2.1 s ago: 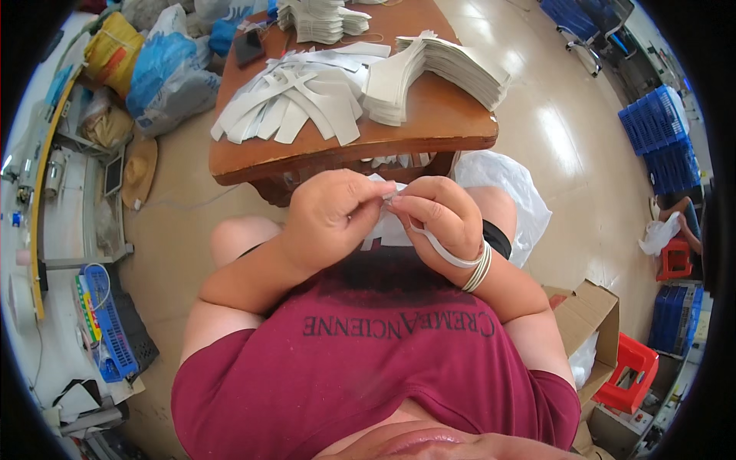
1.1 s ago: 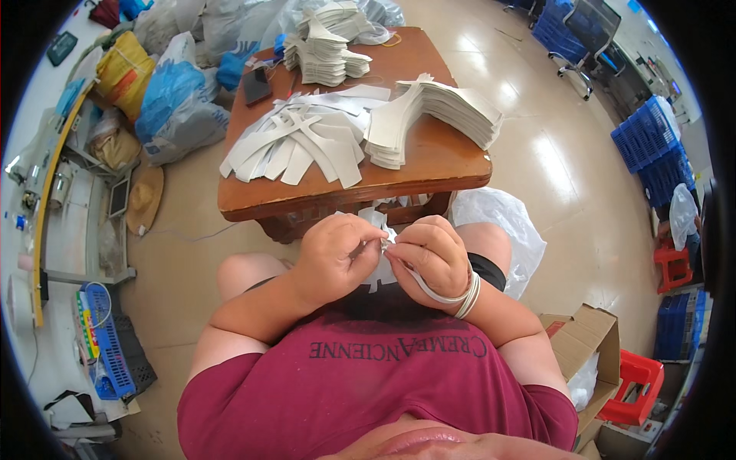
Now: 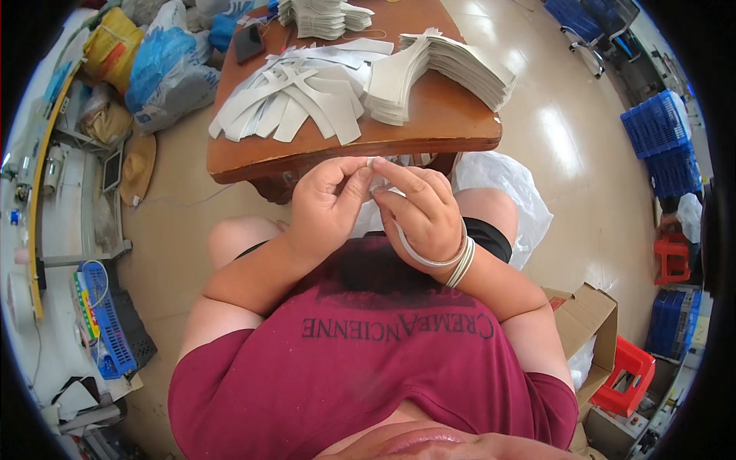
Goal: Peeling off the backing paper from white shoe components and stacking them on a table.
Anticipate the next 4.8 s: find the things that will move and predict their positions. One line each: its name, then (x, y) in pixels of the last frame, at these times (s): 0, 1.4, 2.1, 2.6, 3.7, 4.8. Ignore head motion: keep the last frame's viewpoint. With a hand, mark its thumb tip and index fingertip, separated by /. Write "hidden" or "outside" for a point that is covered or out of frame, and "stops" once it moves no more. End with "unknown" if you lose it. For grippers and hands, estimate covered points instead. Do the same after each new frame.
white Y-shaped shoe component: (373, 170) (255, 109) (415, 120) (418, 100) (413, 25) (412, 46)
bunch of translucent white backing paper: (370, 216) (452, 199) (424, 215) (445, 202) (487, 145) (480, 155)
left hand: (367, 172)/(371, 166) (236, 89)/(245, 84) (470, 84)/(470, 63) (451, 80)/(466, 75) (405, 34)/(409, 32) (398, 52)/(383, 36)
right hand: (386, 202)/(382, 193) (490, 220)/(498, 220) (408, 192)/(433, 183) (490, 158)/(462, 137) (512, 68)/(529, 84) (490, 76)/(509, 79)

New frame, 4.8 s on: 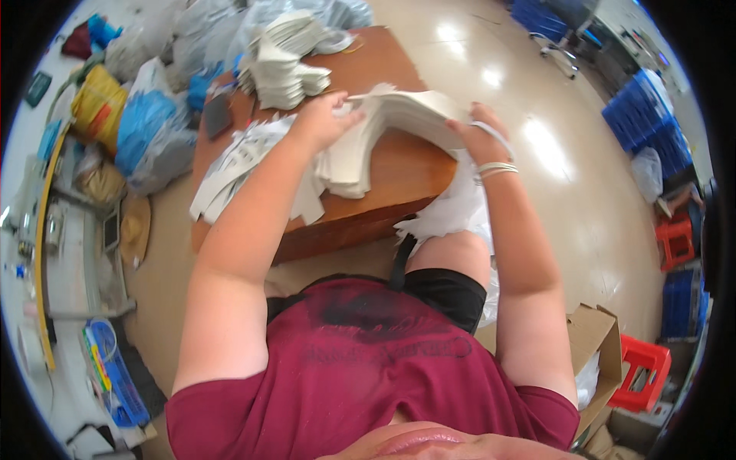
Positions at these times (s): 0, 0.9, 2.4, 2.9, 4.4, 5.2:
white Y-shaped shoe component: hidden (246, 156) (326, 270) (343, 279) (349, 290) (353, 266)
bunch of translucent white backing paper: (451, 207) (346, 276) (346, 309) (360, 309) (347, 279) (356, 295)
left hand: (356, 114)/(342, 97) (237, 161)/(237, 150) (319, 273)/(329, 264) (327, 282)/(342, 273) (345, 293)/(347, 293) (350, 276)/(353, 276)
right hand: (454, 121)/(475, 120) (374, 284)/(388, 280) (346, 298)/(350, 288) (360, 290)/(357, 279) (357, 298)/(347, 294) (372, 277)/(359, 274)

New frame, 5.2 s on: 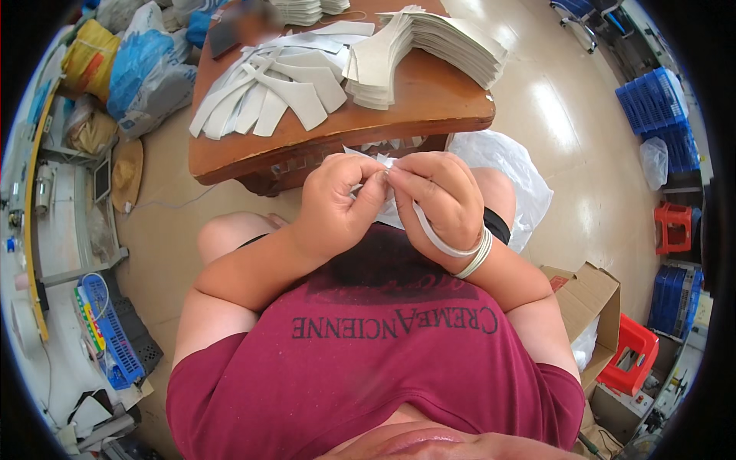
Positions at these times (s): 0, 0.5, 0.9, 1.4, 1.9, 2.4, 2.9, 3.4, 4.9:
white Y-shaped shoe component: (385, 169) (382, 167) (385, 171) (379, 152) (336, 155) (353, 163) (197, 105) (376, 78) (412, 18)
bunch of translucent white backing paper: (389, 201) (381, 200) (379, 199) (371, 204) (375, 187) (387, 192) (466, 192) (427, 194) (474, 116)
left hand: (379, 183)/(382, 182) (377, 180)/(382, 187) (376, 173)/(382, 179) (367, 150)/(375, 148) (322, 125)/(327, 130) (333, 140)/(347, 132) (180, 105)/(187, 107) (335, 60)/(351, 86) (399, 47)/(392, 25)
right hand: (405, 184)/(397, 172) (393, 190)/(388, 173) (400, 195)/(394, 179) (398, 189)/(396, 179) (399, 227)/(404, 237) (399, 246)/(412, 246) (556, 203)/(551, 214) (430, 195)/(455, 181) (489, 40)/(498, 49)

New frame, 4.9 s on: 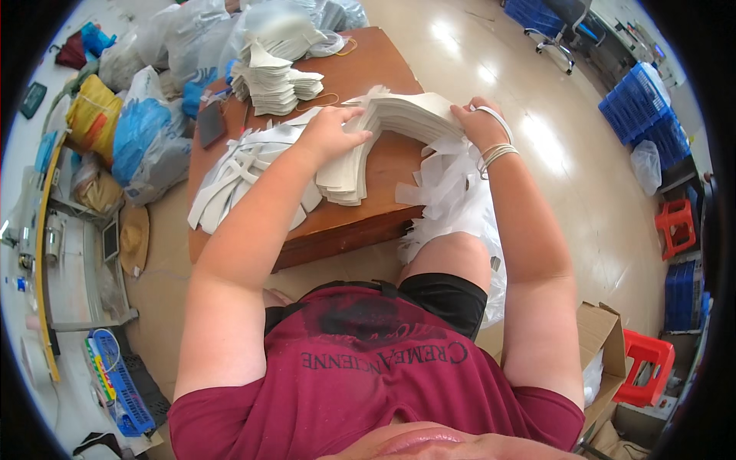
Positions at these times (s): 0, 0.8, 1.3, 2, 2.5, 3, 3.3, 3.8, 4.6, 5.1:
white Y-shaped shoe component: hidden (240, 164) (223, 193) (325, 297) (334, 297) (333, 284) (330, 274) (333, 283) (339, 286) (334, 272)
bunch of translucent white backing paper: (449, 190) (337, 287) (314, 295) (330, 324) (337, 323) (334, 323) (330, 313) (336, 308) (341, 308) (333, 307)
left hand: (367, 134)/(359, 109) (241, 178)/(233, 168) (242, 198)/(240, 191) (319, 296)/(326, 288) (323, 305)/(332, 296) (327, 296)/(329, 291) (323, 283)/(324, 276) (324, 287)/(325, 279) (332, 290)/(330, 283) (331, 283)/(328, 277)
right hand: (455, 107)/(466, 112) (366, 321)/(372, 312) (348, 320)/(337, 319) (345, 310)/(328, 310) (357, 308)/(335, 305) (340, 298)/(330, 292) (343, 289)/(328, 283) (355, 289)/(334, 287) (356, 290)/(343, 283) (346, 285)/(335, 279)

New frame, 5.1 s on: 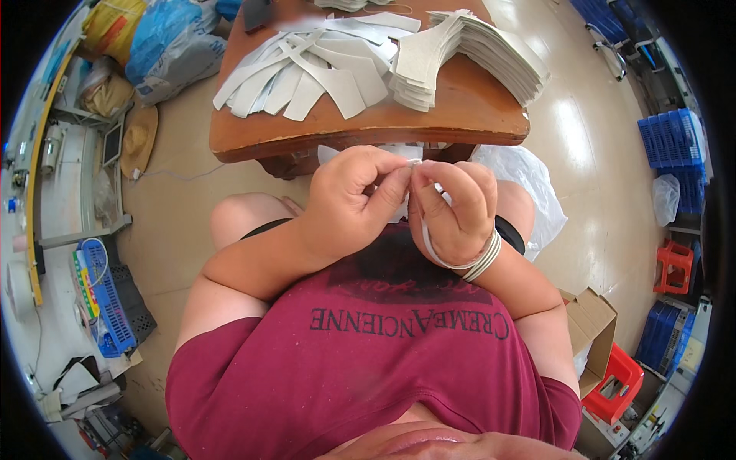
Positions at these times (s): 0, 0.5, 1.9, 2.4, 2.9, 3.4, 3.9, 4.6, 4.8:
white Y-shaped shoe component: (412, 163) (400, 161) (376, 185) (368, 198) (275, 118) (343, 176) (360, 178) (367, 198) (368, 196)
bunch of translucent white backing paper: (401, 205) (399, 215) (388, 244) (381, 243) (378, 251) (356, 243) (367, 245) (372, 259) (367, 255)
left hand: (404, 176)/(403, 169) (393, 170)/(397, 165) (360, 177)/(371, 148) (355, 169)/(362, 145) (242, 106)/(250, 97) (338, 154)/(344, 122) (354, 172)/(369, 125) (353, 200)/(374, 148) (358, 200)/(378, 154)
right hand: (418, 184)/(416, 170) (420, 192)/(414, 181) (408, 218)/(410, 217) (398, 215)/(397, 217) (411, 261)/(412, 269) (379, 212)/(368, 210) (388, 207)/(378, 219) (385, 222)/(390, 232) (380, 219)/(388, 220)

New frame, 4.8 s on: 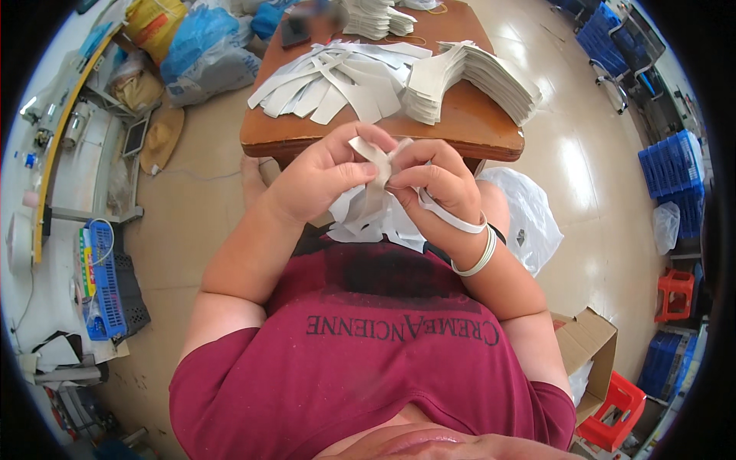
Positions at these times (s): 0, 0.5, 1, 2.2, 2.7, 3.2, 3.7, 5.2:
white Y-shaped shoe component: (382, 167) (383, 176) (236, 88) (463, 108) (452, 99) (467, 39) (463, 48) (457, 48)
bunch of translucent white backing paper: (377, 219) (374, 223) (395, 205) (437, 202) (477, 184) (504, 148) (505, 143) (493, 148)
left hand: (374, 168)/(392, 136) (368, 182)/(382, 152) (195, 98)/(188, 89) (442, 109)/(451, 104) (423, 76)/(436, 79) (458, 55)/(462, 43) (450, 66)/(447, 46) (434, 57)/(427, 48)
right hand: (390, 191)/(397, 184) (401, 205)/(403, 200) (443, 210)/(456, 206) (461, 174)/(470, 178) (519, 151)/(535, 165) (528, 75)/(539, 83) (520, 79)/(535, 73) (507, 90)/(511, 82)

